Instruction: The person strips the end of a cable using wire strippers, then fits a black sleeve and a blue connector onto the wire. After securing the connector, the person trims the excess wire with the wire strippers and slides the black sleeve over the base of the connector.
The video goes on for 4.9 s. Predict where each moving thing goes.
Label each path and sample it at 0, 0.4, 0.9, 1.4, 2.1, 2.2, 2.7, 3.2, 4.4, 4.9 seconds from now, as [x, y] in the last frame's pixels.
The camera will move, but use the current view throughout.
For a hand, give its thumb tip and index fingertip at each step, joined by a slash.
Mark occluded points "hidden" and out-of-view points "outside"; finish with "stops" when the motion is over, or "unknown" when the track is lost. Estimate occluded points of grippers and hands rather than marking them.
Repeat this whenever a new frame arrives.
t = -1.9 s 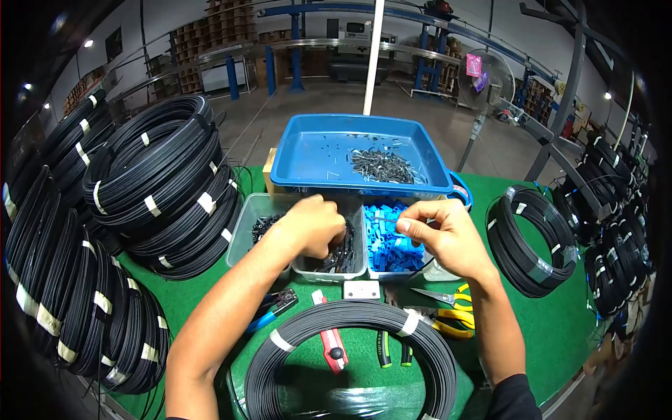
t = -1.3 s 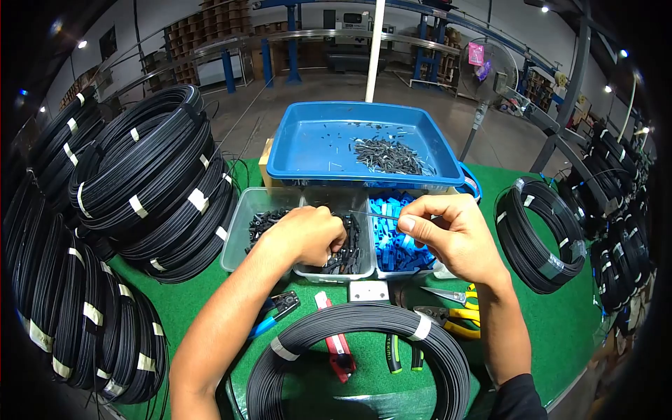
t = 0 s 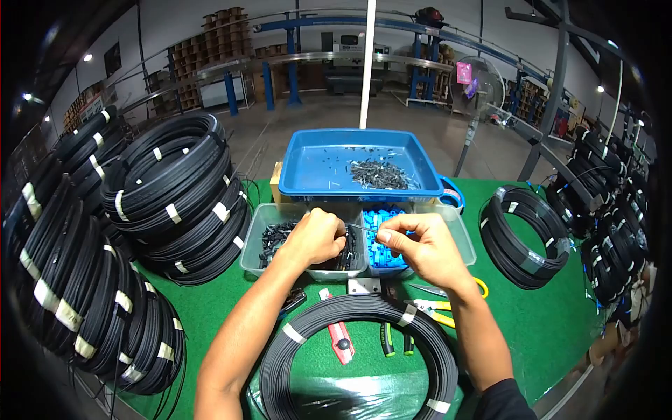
coil of black cable: [358, 366] [368, 401] [366, 407] [369, 405] [368, 410] [368, 410] [368, 410] [367, 406] stops
black connector body: hidden [329, 252] [359, 304] [383, 318] [382, 326] [381, 326] [380, 324] [370, 314] [356, 296] [350, 303]
left hand: [339, 239]/[336, 232] [332, 261]/[325, 248] [360, 313]/[346, 303] [366, 329]/[366, 318] [366, 337]/[372, 323] [365, 337]/[369, 322] [368, 335]/[378, 317] [363, 330]/[379, 302] [347, 304]/[349, 287] [339, 308]/[342, 295]
right hand: [381, 233]/[380, 239] [436, 275]/[434, 263] [397, 305]/[395, 291] [399, 313]/[399, 305] [395, 321]/[396, 315] [395, 322]/[395, 316] [397, 317]/[395, 310] [430, 292]/[425, 276] [412, 308]/[406, 289] [409, 310]/[404, 300]

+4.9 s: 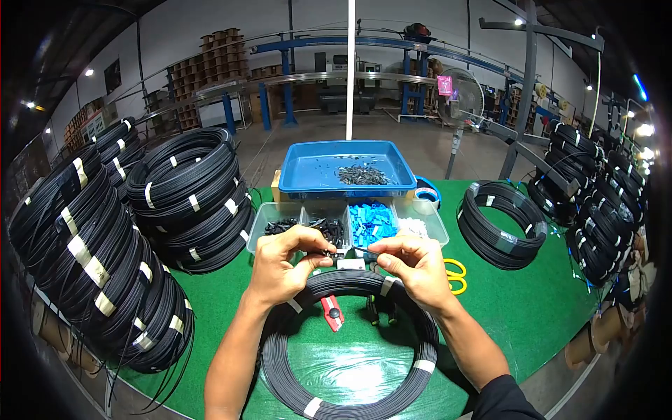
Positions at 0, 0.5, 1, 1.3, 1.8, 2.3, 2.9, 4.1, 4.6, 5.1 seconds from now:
black connector body: [332, 253] [326, 252] [317, 248] [324, 254] [327, 257] [324, 257] [326, 259] [335, 261] [340, 265] [343, 269]
left hand: [324, 259]/[325, 245] [314, 254]/[317, 243] [310, 256]/[315, 229] [311, 257]/[299, 203] [310, 258]/[307, 208] [311, 260]/[311, 210] [313, 260]/[313, 212] [325, 262]/[328, 247] [334, 268]/[336, 254] [334, 270]/[337, 256]
right hand: [377, 258]/[373, 251] [382, 259]/[377, 250] [381, 264]/[375, 254] [377, 275]/[367, 261] [375, 278]/[365, 265] [376, 277]/[365, 264] [375, 279]/[363, 265] [368, 281]/[357, 262] [363, 283]/[358, 264] [360, 282]/[356, 269]

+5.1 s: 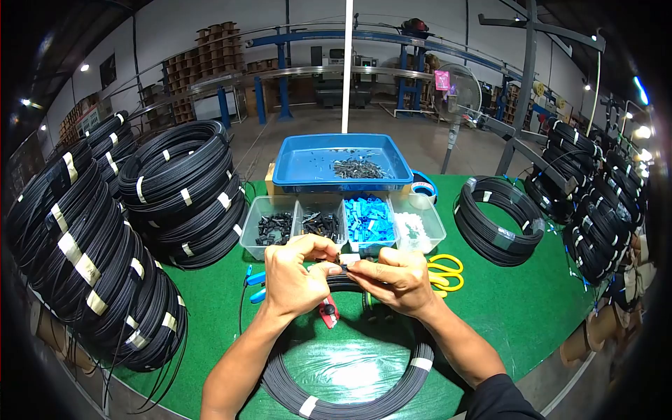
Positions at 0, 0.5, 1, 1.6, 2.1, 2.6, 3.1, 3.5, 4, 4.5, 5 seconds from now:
black connector body: [338, 265] [341, 266] [348, 264] [356, 266] [357, 268] [358, 267] [352, 257] [356, 261] [353, 263] [356, 268] [362, 274]
black screw-on sleeve: hidden hidden hidden hidden hidden hidden [378, 252] [373, 261] [365, 263] [368, 270] [371, 275]
left hand: [329, 266]/[332, 252] [329, 266]/[334, 255] [337, 261]/[337, 254] [348, 266]/[350, 260] [350, 268]/[348, 264] [350, 272]/[354, 259] [341, 265]/[340, 256] [351, 270]/[349, 259] [348, 270]/[350, 260] [353, 276]/[353, 264] [356, 279]/[356, 278]
right hand: [356, 279]/[352, 265] [354, 278]/[355, 267] [362, 272]/[369, 262] [365, 274]/[372, 266] [360, 275]/[375, 261] [365, 268]/[371, 257] [384, 259]/[386, 246] [380, 265]/[383, 256] [378, 272]/[373, 261] [377, 279]/[376, 271] [378, 279]/[377, 270]

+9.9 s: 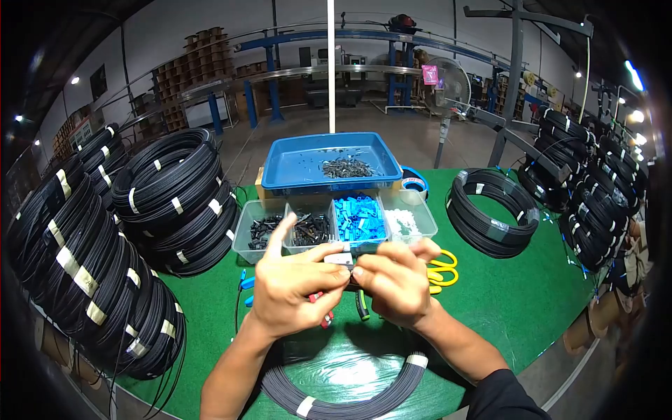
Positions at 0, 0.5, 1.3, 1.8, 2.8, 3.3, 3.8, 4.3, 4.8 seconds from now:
black connector body: [346, 273] [349, 271] [351, 274] [352, 277] [350, 274] [346, 271] [350, 275] [338, 260] [336, 264]
black screw-on sleeve: [353, 274] [355, 272] [358, 276] [359, 278] [355, 276] [351, 272] [357, 276] [358, 258] [354, 268]
left hand: [341, 283]/[343, 280] [347, 280]/[346, 278] [346, 281]/[344, 280] [341, 287]/[347, 282] [342, 285]/[345, 281] [341, 283]/[341, 278] [339, 282]/[345, 278] [328, 268]/[318, 210] [327, 269]/[314, 207]
right hand: [362, 283]/[360, 275] [366, 277]/[364, 272] [359, 278]/[364, 272] [364, 283]/[361, 275] [368, 281]/[365, 282] [363, 277]/[364, 277] [364, 276]/[366, 271] [378, 262]/[372, 242] [372, 269]/[360, 247]

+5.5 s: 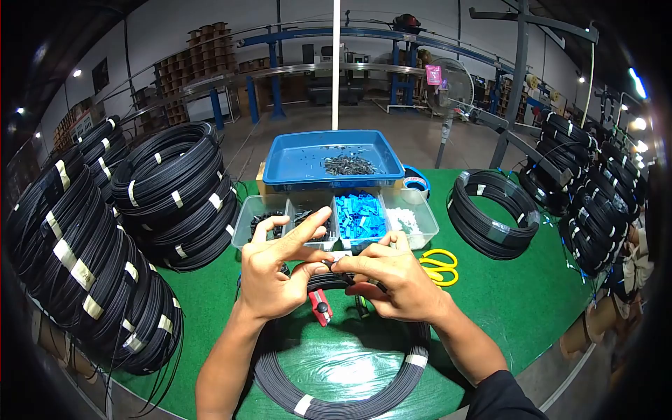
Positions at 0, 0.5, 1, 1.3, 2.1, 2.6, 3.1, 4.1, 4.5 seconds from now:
coil of black cable: [341, 342] [344, 342] [341, 343] [338, 339] [344, 314] [345, 306] [346, 306] [344, 340] [338, 346]
black connector body: [328, 262] [332, 268] [339, 269] [338, 266] [395, 225] [386, 225] [385, 224] [369, 233] [349, 254]
black screw-on sleeve: [343, 269] [349, 275] [357, 267] [356, 268] [406, 227] [396, 228] [395, 227] [383, 235] [367, 256]
blue connector housing: hidden hidden hidden hidden hidden hidden hidden [327, 237] [315, 252]
left hand: [324, 263]/[328, 211] [323, 266]/[328, 214] [328, 276]/[335, 222] [323, 271]/[329, 217] [368, 231]/[369, 226] [355, 211]/[364, 206] [359, 225]/[357, 218] [325, 243]/[322, 227] [313, 263]/[306, 245]
right hand: [354, 291]/[335, 266] [357, 289]/[345, 259] [370, 272]/[366, 260] [363, 279]/[362, 262] [408, 231]/[413, 231] [403, 230]/[406, 230] [402, 229]/[405, 228] [392, 240]/[392, 231] [377, 265]/[377, 249]

